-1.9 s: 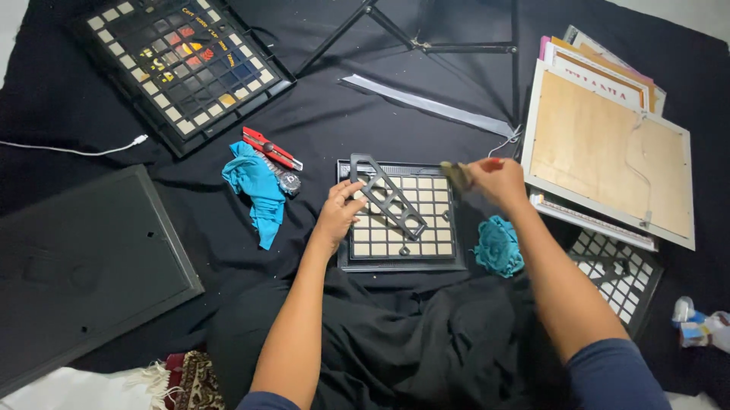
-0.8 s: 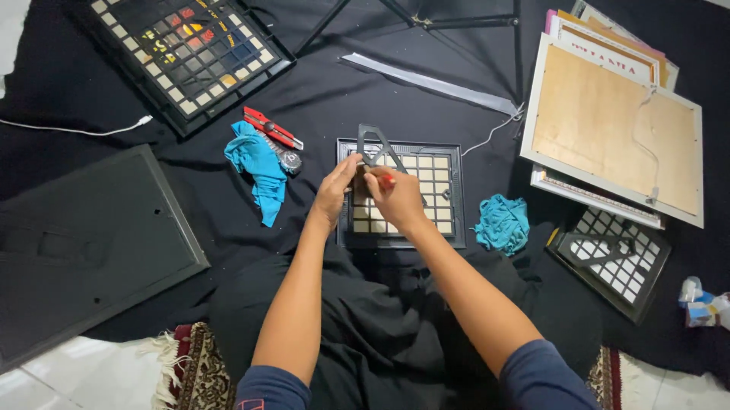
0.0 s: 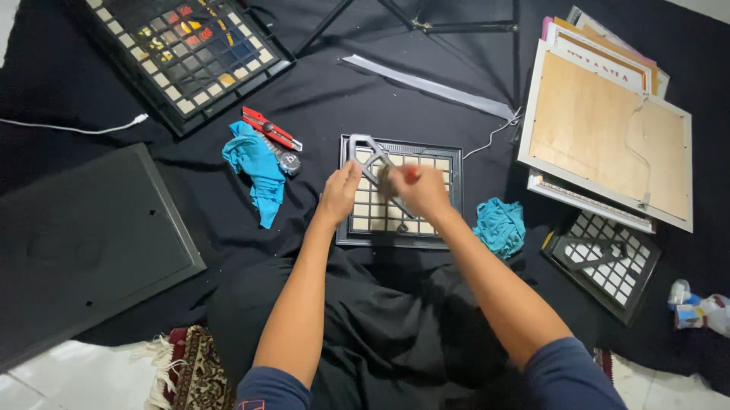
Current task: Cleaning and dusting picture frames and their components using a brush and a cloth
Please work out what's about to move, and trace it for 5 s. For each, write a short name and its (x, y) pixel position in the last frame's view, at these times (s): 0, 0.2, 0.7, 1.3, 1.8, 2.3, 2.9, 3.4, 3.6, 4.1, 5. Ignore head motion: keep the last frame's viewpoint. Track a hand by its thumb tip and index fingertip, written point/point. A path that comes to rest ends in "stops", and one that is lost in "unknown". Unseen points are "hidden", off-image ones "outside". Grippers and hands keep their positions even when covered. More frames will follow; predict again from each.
small black picture frame with beige grid back and stand: (399, 192) (399, 192) (399, 192) (399, 192) (407, 192) (413, 187) (420, 195) (417, 195) (419, 198) (422, 195) (414, 193)
paintbrush with red-tipped handle: (398, 178) (396, 210) (452, 214) (420, 151) (502, 203) (485, 208) (487, 210) (511, 221) (503, 206) stops
crumpled turquoise cloth: (500, 227) (500, 227) (500, 227) (500, 227) (500, 227) (500, 227) (518, 216) (525, 254) (551, 254) (458, 285) (438, 257)
left hand: (359, 166)/(358, 163) (366, 170)/(355, 168) (358, 210)/(357, 176) (360, 207)/(357, 177) (358, 192)/(349, 174) (355, 208)/(334, 204) (390, 243)/(394, 232) (393, 236)/(393, 234) (400, 238)/(398, 235) (407, 236)/(405, 223) (414, 253)/(421, 195)
right hand: (389, 176)/(392, 180) (398, 203)/(399, 207) (451, 208)/(455, 217) (424, 143)/(423, 149) (523, 201)/(523, 204) (506, 219)/(501, 217) (497, 233)/(511, 227) (534, 244)/(530, 238) (572, 246)/(567, 244) (468, 235)/(462, 247) (472, 201)/(453, 215)

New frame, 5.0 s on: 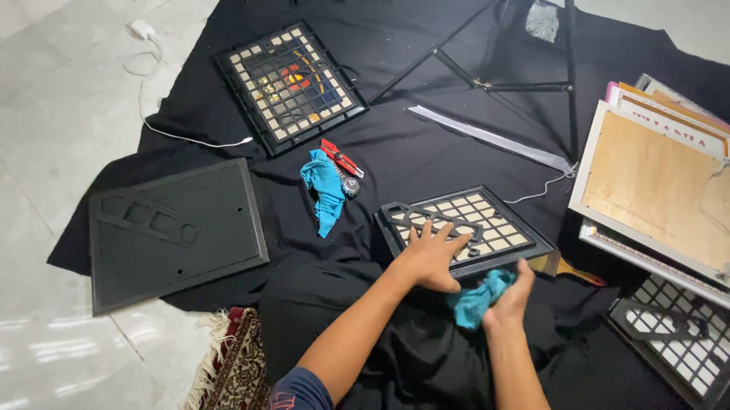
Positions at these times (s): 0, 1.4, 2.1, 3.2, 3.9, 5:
small black picture frame with beige grid back and stand: (462, 233) (464, 228) (461, 225) (456, 225) (444, 228) (431, 220)
crumpled turquoise cloth: (481, 297) (531, 261) hidden (375, 240) (568, 286) (561, 320)
left hand: (456, 290)/(468, 236) (451, 280)/(469, 231) (449, 274)/(468, 226) (441, 269)/(463, 222) (427, 285)/(456, 240) (406, 267)/(390, 223)
right hand: (521, 248)/(501, 260) (537, 244)/(528, 236) (552, 247)/(537, 231) (509, 244)/(501, 243) (598, 272)/(613, 269) (563, 277)/(566, 261)

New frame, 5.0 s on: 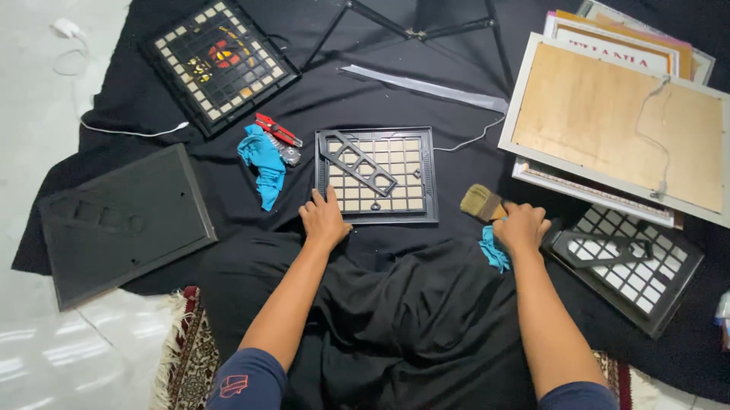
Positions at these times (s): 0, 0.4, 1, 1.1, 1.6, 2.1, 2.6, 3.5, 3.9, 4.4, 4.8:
paintbrush with red-tipped handle: (494, 208) (499, 211) (536, 230) (546, 241) (570, 283) (595, 284) (462, 292) (450, 160) (464, 147) (451, 120) (439, 130)
left hand: (348, 228)/(327, 187) (352, 227)/(335, 195) (362, 256)/(350, 221) (364, 266)/(352, 229) (371, 302)/(362, 259) (372, 302)/(361, 263) (395, 300)/(387, 291) (352, 190)/(343, 177) (336, 167)/(308, 160) (338, 162)/(317, 156) (339, 166)/(317, 156)
right hand: (501, 220)/(506, 204) (512, 220)/(513, 209) (512, 262)/(538, 248) (513, 267)/(547, 253) (549, 309)/(562, 291) (584, 335)/(612, 286) (439, 366)/(449, 323) (454, 155)/(452, 160) (470, 132)/(469, 139) (453, 115)/(452, 110) (437, 127)/(439, 138)

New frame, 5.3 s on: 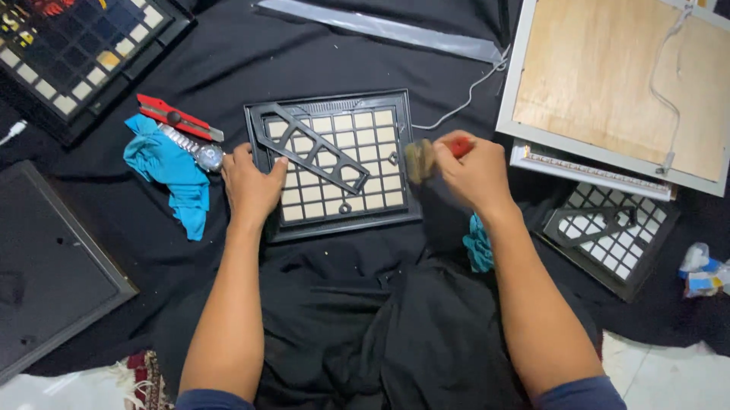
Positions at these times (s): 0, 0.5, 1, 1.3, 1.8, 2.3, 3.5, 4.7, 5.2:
paintbrush with red-tipped handle: (436, 155) (438, 176) (421, 209) (349, 229) (342, 229) (330, 230) (285, 168) (323, 128) (413, 172)
left hand: (284, 163)/(249, 148) (277, 164)/(251, 151) (266, 181)/(259, 183) (266, 177)/(261, 183) (271, 180)/(267, 180) (276, 184)/(269, 171) (274, 173)/(275, 176) (271, 183)/(272, 176) (281, 161)/(264, 147)
right hand: (439, 151)/(446, 169) (434, 174)/(443, 190) (419, 202)/(429, 210) (360, 238)/(352, 232) (348, 241)/(342, 235) (332, 238)/(328, 235) (280, 157)/(293, 168) (304, 102)/(327, 121) (420, 160)/(412, 161)

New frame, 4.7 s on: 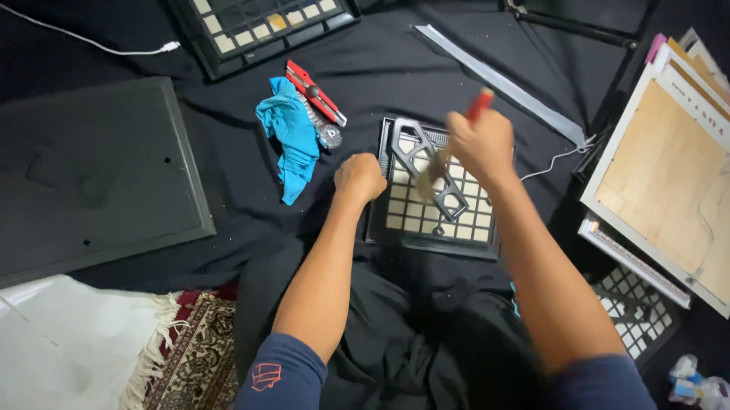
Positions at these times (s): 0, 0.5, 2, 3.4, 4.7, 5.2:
paintbrush with red-tipped handle: (453, 146) (524, 207) (455, 117) (493, 218) (503, 213) (503, 204)
left hand: (371, 177)/(367, 170) (387, 161)/(370, 143) (411, 167)/(394, 177) (407, 169)/(395, 165) (400, 172)/(393, 152) (398, 173)/(391, 154)
right hand: (450, 120)/(456, 141) (537, 198)/(525, 197) (460, 99)/(464, 102) (503, 216)/(505, 219) (507, 207)/(507, 215) (509, 192)/(505, 197)

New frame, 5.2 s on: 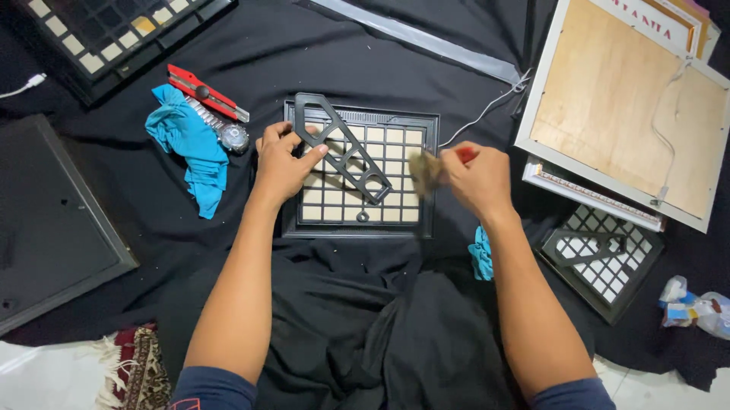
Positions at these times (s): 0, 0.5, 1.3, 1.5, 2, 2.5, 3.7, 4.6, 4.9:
paintbrush with red-tipped handle: (441, 165) (431, 185) (421, 179) (416, 200) (406, 203) (362, 205) (329, 220) (442, 101) (371, 137)
left hand: (326, 150)/(316, 130) (326, 150)/(315, 130) (326, 149)/(316, 129) (326, 149)/(316, 130) (327, 149)/(317, 129) (329, 147)/(319, 126) (325, 127)/(321, 112) (333, 145)/(332, 127) (335, 156)/(339, 135)
right hand: (444, 151)/(443, 156) (434, 162)/(437, 176) (426, 172)/(426, 182) (419, 184)/(421, 194) (405, 197)/(407, 199) (367, 202)/(368, 203) (337, 212)/(330, 204) (446, 102)/(445, 108) (373, 117)/(374, 120)

